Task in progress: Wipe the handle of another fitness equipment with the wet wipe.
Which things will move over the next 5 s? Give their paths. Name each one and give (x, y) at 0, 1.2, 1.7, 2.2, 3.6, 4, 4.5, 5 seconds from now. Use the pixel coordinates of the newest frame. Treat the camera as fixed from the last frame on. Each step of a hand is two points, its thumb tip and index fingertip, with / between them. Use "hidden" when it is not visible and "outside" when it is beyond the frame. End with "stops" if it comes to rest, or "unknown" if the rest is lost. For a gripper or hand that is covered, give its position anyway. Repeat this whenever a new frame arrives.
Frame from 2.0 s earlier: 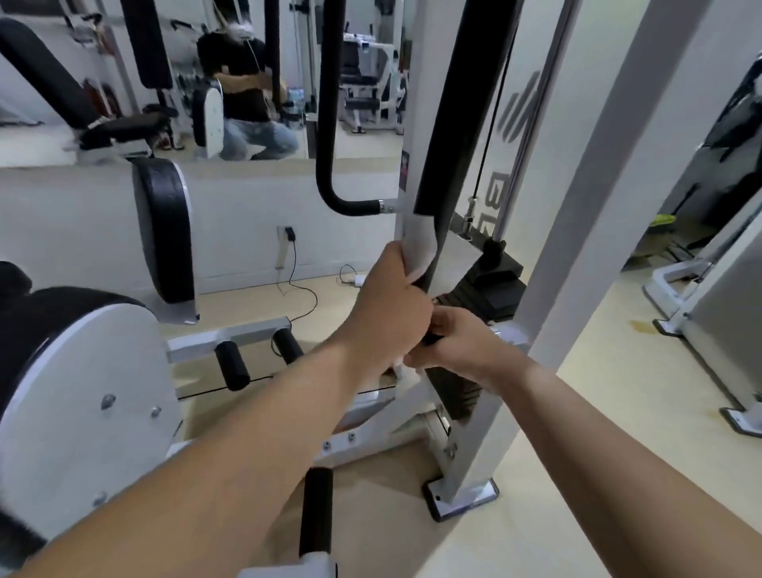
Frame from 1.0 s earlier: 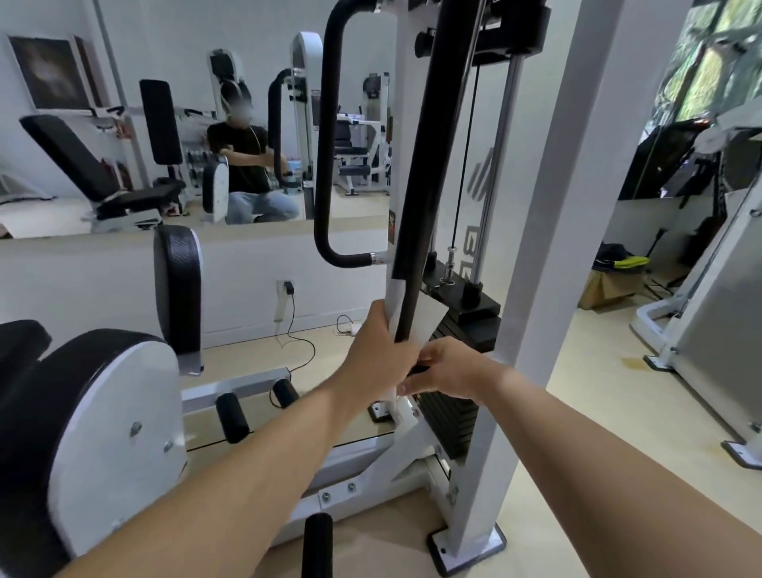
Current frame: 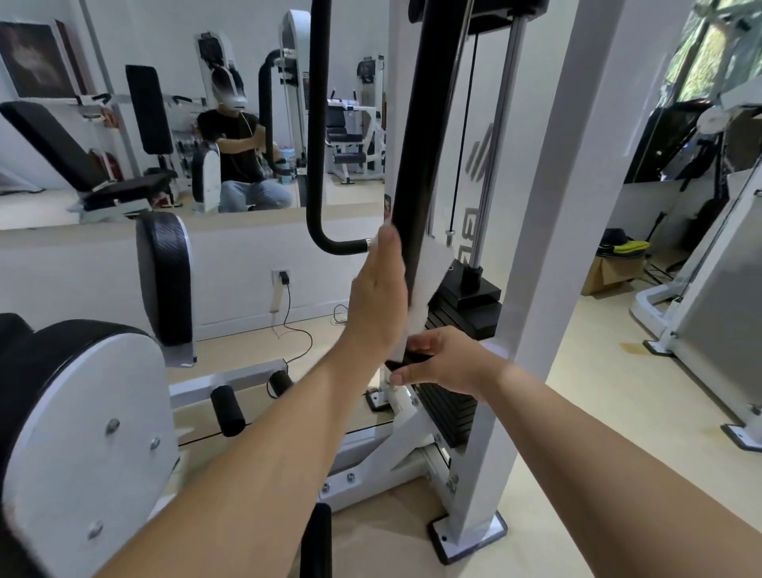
white wet wipe: (426, 274) (423, 266) (421, 214) (420, 227) (439, 301) (404, 187) (393, 275) (398, 282)
left hand: (396, 227)/(420, 234) (390, 192)/(411, 217) (398, 153)/(418, 173) (394, 162)/(411, 198) (354, 293)/(363, 294) (360, 294)/(369, 289) (327, 307)/(337, 304) (346, 293)/(363, 287)
right hand: (393, 380)/(390, 359) (390, 381)/(388, 359) (387, 381)/(386, 356) (387, 380)/(386, 358) (491, 252)/(472, 279) (362, 264)/(375, 201) (366, 333)/(379, 321) (357, 353)/(357, 327)

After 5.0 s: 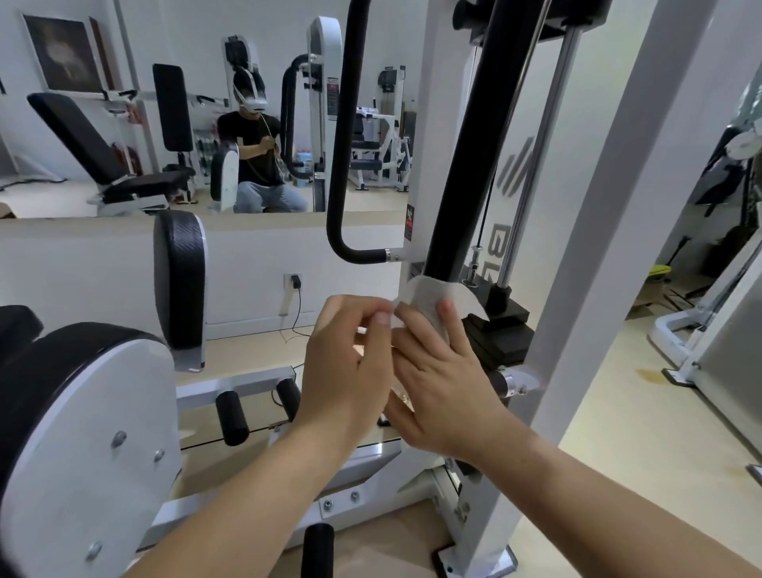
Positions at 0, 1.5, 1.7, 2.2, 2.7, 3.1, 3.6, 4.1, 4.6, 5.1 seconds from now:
white wet wipe: (435, 303) (453, 325) (482, 227) (453, 320) (434, 364) (437, 337) (403, 353) (457, 242) (442, 319) (426, 360)
left hand: (378, 313)/(398, 307) (440, 301)/(427, 286) (469, 199)/(456, 193) (439, 290)/(424, 263) (429, 352)/(424, 344) (401, 298)/(426, 314) (408, 349)/(412, 348) (470, 255)/(422, 200) (429, 293)/(393, 265) (436, 356)/(389, 313)
right hand: (384, 378)/(384, 348) (463, 360)/(474, 392) stops

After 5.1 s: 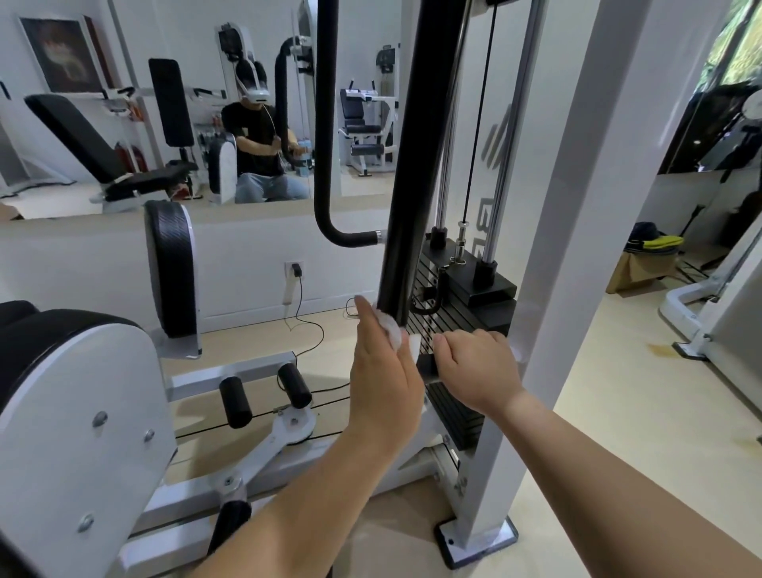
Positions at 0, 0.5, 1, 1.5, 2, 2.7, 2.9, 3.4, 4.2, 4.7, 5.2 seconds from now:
white wet wipe: (396, 334) (400, 374) (417, 201) (415, 423) (438, 439) (445, 306) (412, 375) (414, 397) (416, 377) (432, 361) (453, 333)
left hand: (406, 330)/(359, 289) (414, 362)/(364, 321) (431, 230)/(373, 159) (398, 404)/(397, 389) (435, 416)/(437, 395) (392, 410)/(394, 388) (380, 413)/(385, 392) (393, 434)/(401, 416) (375, 424)/(388, 408) (389, 431)/(406, 418) (431, 391)/(452, 375)
right hand: (444, 336)/(450, 364) (444, 338)/(450, 366) (443, 336)/(450, 367) (443, 341)/(438, 356) (455, 389)/(414, 411) (460, 319)/(441, 328) (409, 398)/(406, 359) (408, 398)/(417, 369) (405, 409)/(422, 373) (417, 396)/(418, 357) (443, 408)/(437, 352)

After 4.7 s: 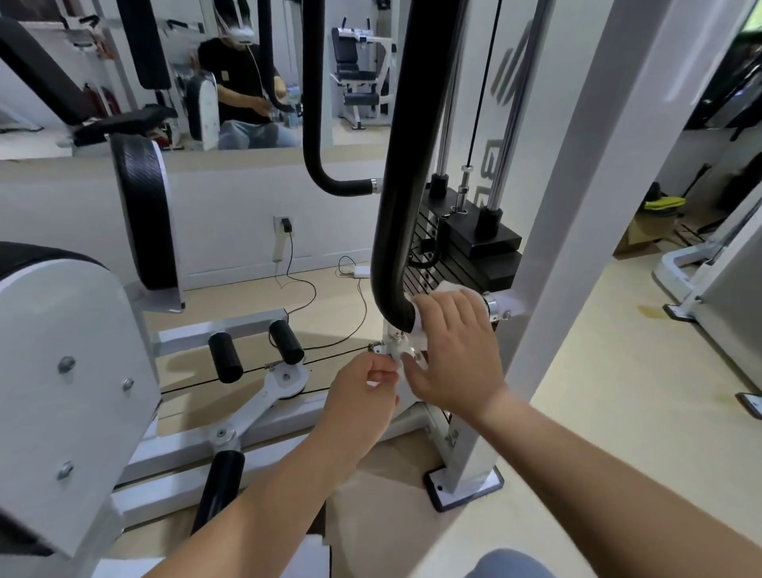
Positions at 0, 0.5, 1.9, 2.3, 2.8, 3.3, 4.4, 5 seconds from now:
white wet wipe: (431, 312) (454, 284) (473, 327) (481, 311) (458, 355) (449, 380) (461, 335) (453, 315)
left hand: (384, 384)/(402, 370) (430, 342)/(454, 325) (477, 324)/(470, 305) (468, 325)/(471, 291) (479, 331)/(471, 321) (435, 406)/(455, 379) (482, 353)/(490, 362) (459, 343)/(466, 346)
right hand: (414, 348)/(416, 308) (440, 361)/(436, 303) (519, 266)/(601, 250) (518, 267)/(600, 252) (519, 266)/(599, 250) (519, 268)/(602, 258) (483, 357)/(476, 299) (498, 346)/(491, 290)

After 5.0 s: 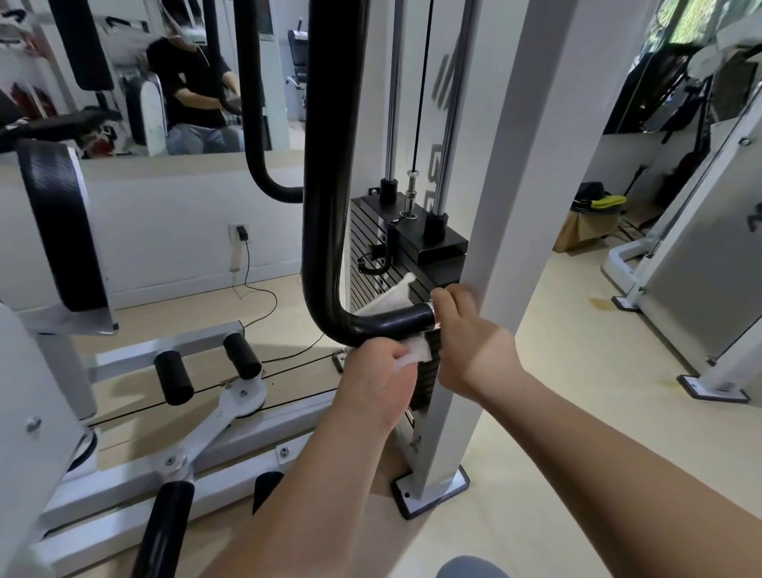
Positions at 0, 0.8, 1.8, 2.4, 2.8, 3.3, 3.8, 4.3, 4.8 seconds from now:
white wet wipe: (399, 324) (373, 382) (399, 306) (399, 300) (407, 367) (392, 382) (385, 329) (259, 244) hidden
left hand: (406, 353)/(412, 355) (362, 376)/(372, 363) (410, 363)/(398, 304) (418, 347)/(400, 300) (416, 305)/(417, 293) (362, 350)/(381, 350) (395, 334)/(392, 337) (204, 230)/(263, 236) unknown
right hand: (447, 352)/(437, 296) (439, 329)/(434, 292) (431, 330)/(426, 302) (432, 331)/(427, 302) (441, 324)/(426, 295) (434, 326)/(426, 293) (442, 335)/(428, 294) (404, 297)/(395, 299) unknown

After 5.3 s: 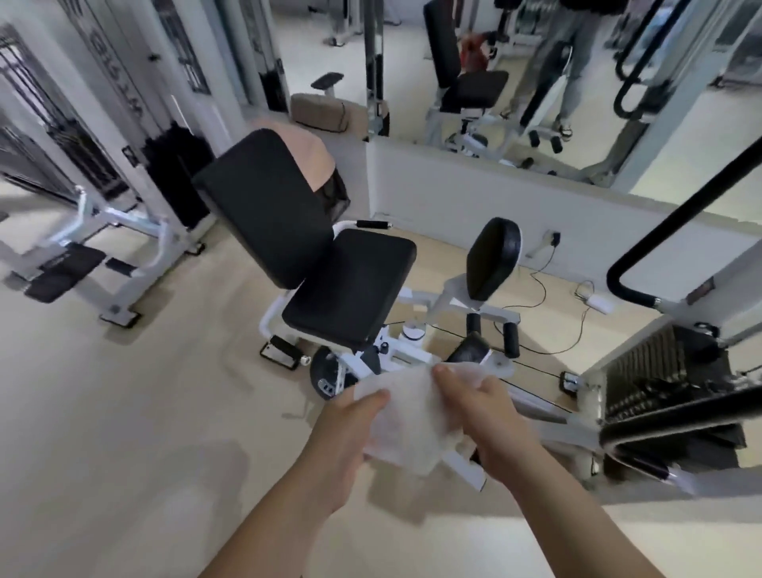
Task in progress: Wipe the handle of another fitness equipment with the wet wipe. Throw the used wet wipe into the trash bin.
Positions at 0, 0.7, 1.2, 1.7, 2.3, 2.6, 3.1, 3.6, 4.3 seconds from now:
white wet wipe: (411, 415) (142, 225) (111, 142) (125, 97) (204, 105) (244, 106) (269, 151) (260, 146) (175, 86)
pink trash bin swing lid: (302, 153) (302, 153) (302, 153) (302, 153) (302, 153) (302, 153) (278, 149) (268, 131) (182, 71)
left hand: (385, 401)/(396, 391) (117, 240)/(129, 205) (108, 148)/(110, 139) (143, 118)/(140, 109) (212, 123)/(219, 122) (246, 127)/(255, 127) (263, 165)/(271, 169) (263, 159)/(268, 164) (201, 154)/(205, 152)
right hand: (438, 370)/(429, 377) (185, 203)/(179, 212) (111, 125)/(130, 150) (158, 110)/(151, 115) (222, 110)/(219, 116) (254, 121)/(252, 126) (273, 146)/(269, 151) (272, 146)/(268, 150) (184, 138)/(186, 142)

